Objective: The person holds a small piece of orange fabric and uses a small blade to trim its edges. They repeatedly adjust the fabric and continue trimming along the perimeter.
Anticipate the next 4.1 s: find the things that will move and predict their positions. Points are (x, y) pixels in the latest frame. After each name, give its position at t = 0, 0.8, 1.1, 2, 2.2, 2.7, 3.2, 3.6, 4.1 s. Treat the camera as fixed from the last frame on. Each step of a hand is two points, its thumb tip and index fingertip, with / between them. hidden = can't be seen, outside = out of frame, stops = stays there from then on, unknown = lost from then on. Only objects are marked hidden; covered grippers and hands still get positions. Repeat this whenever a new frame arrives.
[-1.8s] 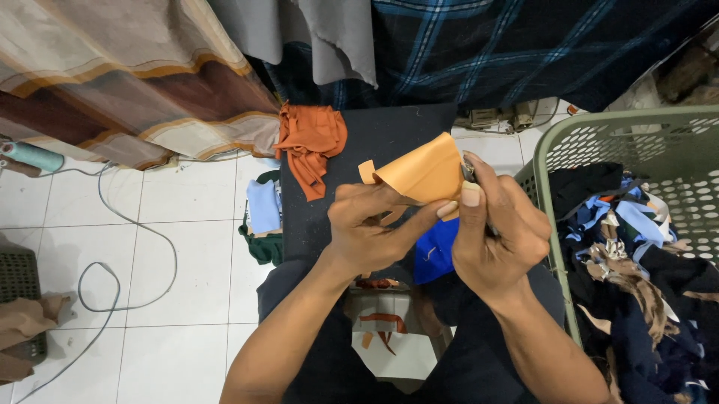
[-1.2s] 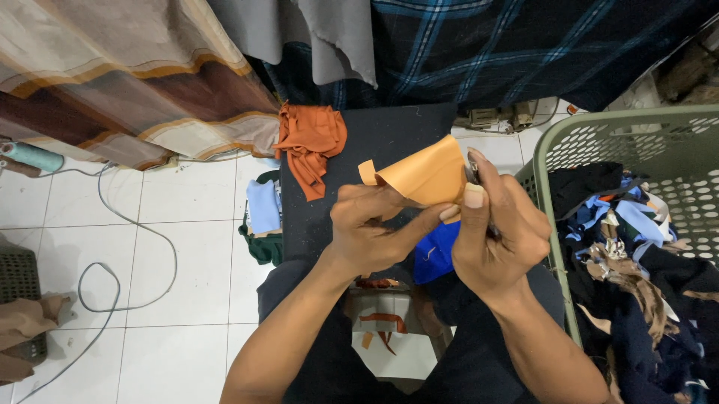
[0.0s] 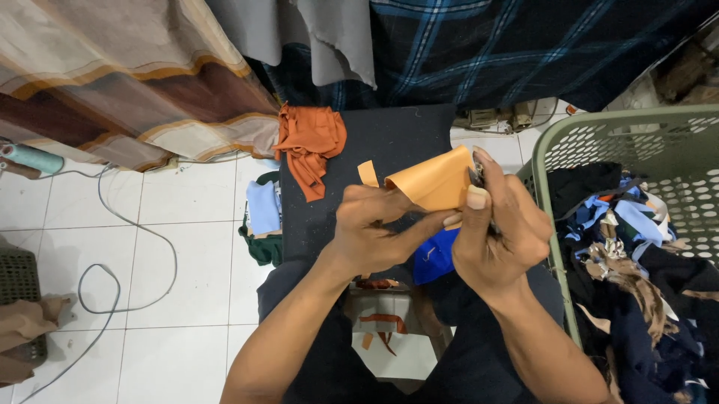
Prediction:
light orange fabric piece: (435, 181) (437, 175) (432, 186) (399, 172) (402, 173) (405, 175) stops
small metal thread snips: (480, 182) (498, 198) (489, 205) (450, 187) (452, 185) (453, 186) (455, 186) (455, 186) (461, 180)
left hand: (448, 218)/(439, 210) (449, 213)/(445, 198) (441, 226)/(434, 194) (416, 197)/(411, 168) stops
right hand: (483, 189)/(485, 158) (462, 183)/(477, 154) (446, 186)/(454, 193) (459, 189)/(446, 156) (460, 189)/(450, 161) (461, 190)/(451, 164) (462, 195)/(455, 167) (462, 195)/(453, 168) (470, 184)/(455, 160)

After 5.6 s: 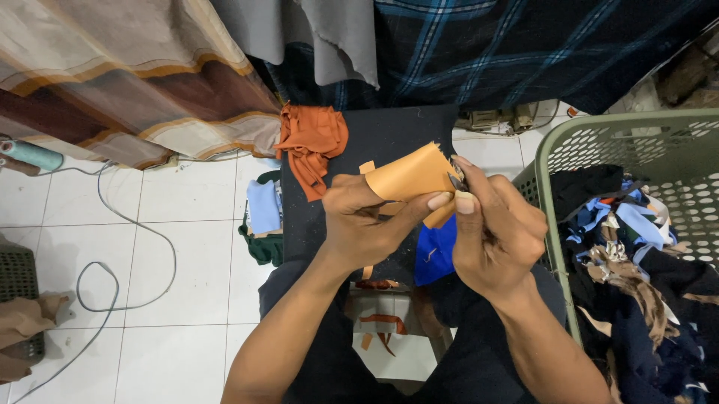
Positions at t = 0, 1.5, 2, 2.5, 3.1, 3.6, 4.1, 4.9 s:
light orange fabric piece: (416, 178) (419, 182) (420, 181) (423, 184) (425, 185) (428, 181) (405, 167) (404, 169)
small metal thread snips: (461, 187) (465, 183) (466, 182) (467, 183) (470, 185) (496, 208) (486, 208) (453, 183)
left hand: (433, 206)/(430, 179) (438, 209)/(437, 189) (435, 210)/(433, 188) (440, 214)/(439, 189) (442, 215)/(441, 190) (439, 215)/(438, 191) (432, 197)/(425, 167) (430, 198)/(425, 174)
right hand: (470, 191)/(461, 162) (469, 186)/(459, 163) (473, 186)/(458, 158) (475, 188)/(460, 160) (472, 185)/(458, 166) (456, 183)/(466, 169) (439, 189)/(445, 194) (465, 189)/(449, 161)

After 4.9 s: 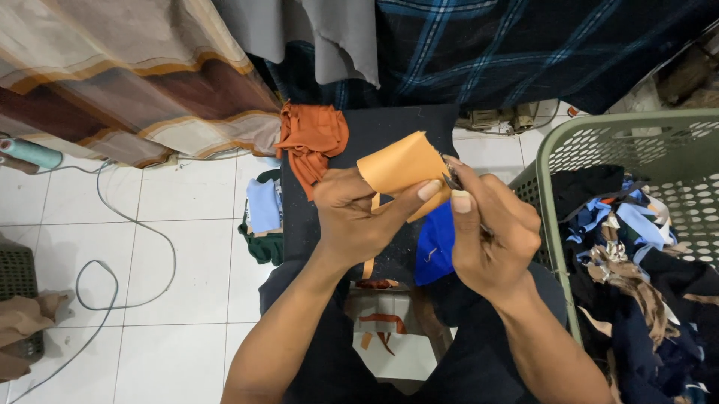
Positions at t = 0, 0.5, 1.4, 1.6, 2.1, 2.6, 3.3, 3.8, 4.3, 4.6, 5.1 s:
light orange fabric piece: (406, 168) (409, 171) (411, 173) (410, 173) (411, 174) (413, 176) (417, 179) (419, 181) (422, 185) stops
small metal thread snips: (455, 183) (457, 184) (460, 187) (460, 187) (463, 184) (461, 185) (463, 186) (467, 185) (469, 189) (468, 188) (488, 213)
left hand: (432, 197)/(427, 174) (428, 198)/(426, 177) (433, 200)/(431, 176) (432, 200)/(430, 179) (433, 199)/(431, 179) (437, 202)/(432, 183) (439, 206)/(436, 193) (434, 210)/(432, 194) (439, 217)/(437, 193) (438, 217)/(435, 193) (439, 210)/(437, 188)
right hand: (467, 189)/(450, 160) (468, 189)/(454, 161) (470, 195)/(459, 166) (469, 193)/(456, 168) (475, 190)/(460, 162) (473, 190)/(459, 162) (471, 188)/(454, 163) (474, 188)/(454, 168) (477, 191)/(457, 170) (475, 190)/(458, 172) (440, 188)/(448, 171)

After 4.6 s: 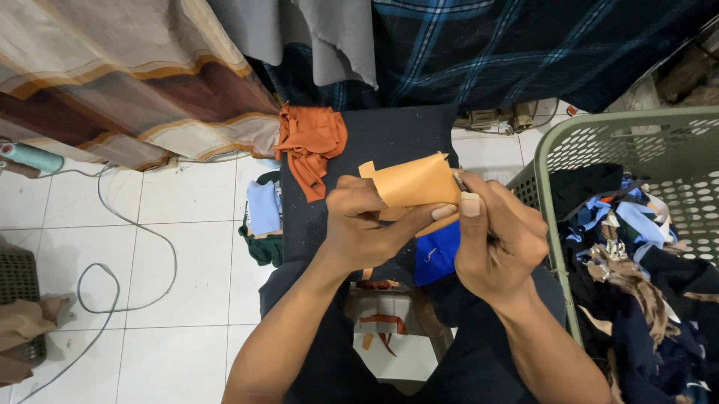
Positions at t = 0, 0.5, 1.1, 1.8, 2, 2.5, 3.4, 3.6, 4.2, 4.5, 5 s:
light orange fabric piece: (419, 185) (422, 183) (397, 169) (402, 169) (401, 169) (400, 171) (403, 174) (402, 174) (404, 174) (405, 173) (393, 160)
small metal thread snips: (464, 189) (484, 213) (471, 197) (448, 186) (449, 186) (448, 187) (450, 186) (450, 186) (452, 186) (455, 188) (539, 253)
left hand: (434, 217)/(432, 193) (435, 210)/(433, 188) (422, 187)/(414, 164) (428, 195)/(418, 165) (428, 197)/(418, 169) (424, 198)/(415, 168) (427, 197)/(417, 170) (426, 197)/(417, 171) (426, 201)/(419, 173) (431, 200)/(424, 172) (412, 170)/(386, 201)
right hand: (471, 190)/(453, 173) (436, 188)/(444, 171) (491, 186)/(440, 180) (461, 187)/(441, 162) (465, 188)/(444, 162) (464, 189)/(441, 167) (466, 189)/(443, 170) (463, 188)/(443, 169) (464, 188)/(443, 173) (470, 190)/(442, 173) (513, 267)/(514, 263)

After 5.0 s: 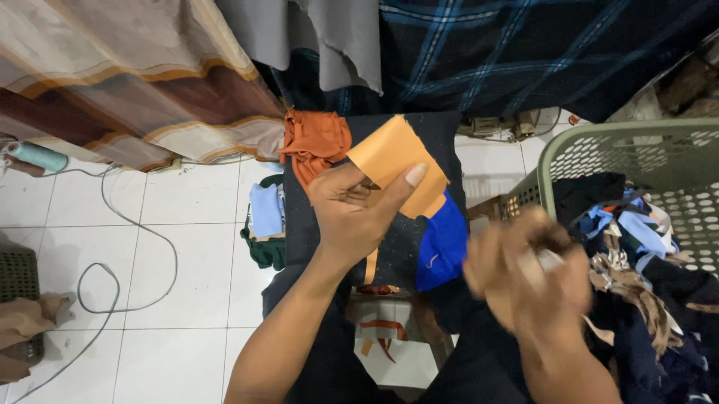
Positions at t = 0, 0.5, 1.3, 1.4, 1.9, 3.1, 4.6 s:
light orange fabric piece: (400, 164) (400, 164) (393, 169) (392, 168) (393, 165) (374, 156) (411, 168)
small metal thread snips: (544, 256) (546, 247) (549, 236) (531, 223) (549, 205) (452, 202) (470, 188)
left hand: (418, 173)/(392, 203) (425, 180)/(406, 165) (418, 184)/(407, 188) (416, 182)/(408, 186) (413, 178)/(400, 196) (391, 156)/(382, 139) (435, 192)/(429, 186)
right hand: (518, 270)/(519, 266) (605, 375)/(591, 377) (508, 232)/(531, 239) (450, 217)/(507, 221) (501, 172)/(523, 207) (460, 197)/(438, 176) (480, 190)/(465, 166)

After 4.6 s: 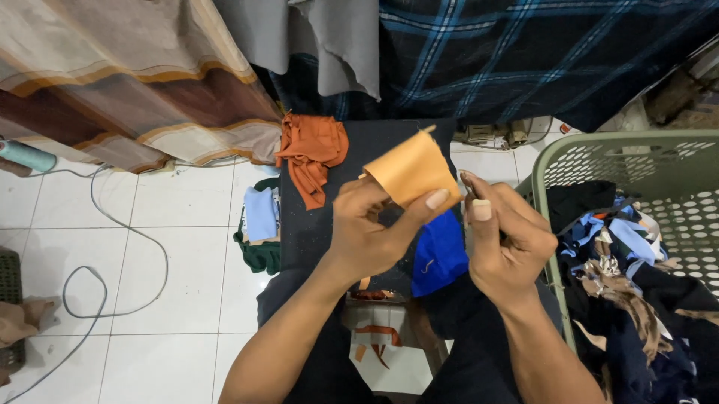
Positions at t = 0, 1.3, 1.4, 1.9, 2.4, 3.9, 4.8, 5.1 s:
light orange fabric piece: (413, 174) (418, 185) (422, 183) (415, 183) (416, 185) (421, 188) (424, 190) (421, 185)
small metal thread snips: (472, 195) (479, 203) (487, 205) (493, 217) (463, 199) (466, 203) (469, 201) (478, 202)
left hand: (437, 198)/(431, 192) (441, 212)/(439, 194) (442, 212)/(440, 196) (434, 197)/(426, 177) (441, 207)/(435, 180) (440, 216)/(434, 186) (443, 216)/(437, 189) (439, 208)/(434, 190)
right hand: (482, 197)/(467, 172) (489, 200)/(466, 183) (486, 205)/(468, 184) (457, 200)/(453, 201) (471, 200)/(455, 178) (473, 202)/(462, 181) (473, 200)/(459, 184) (490, 202)/(461, 183)

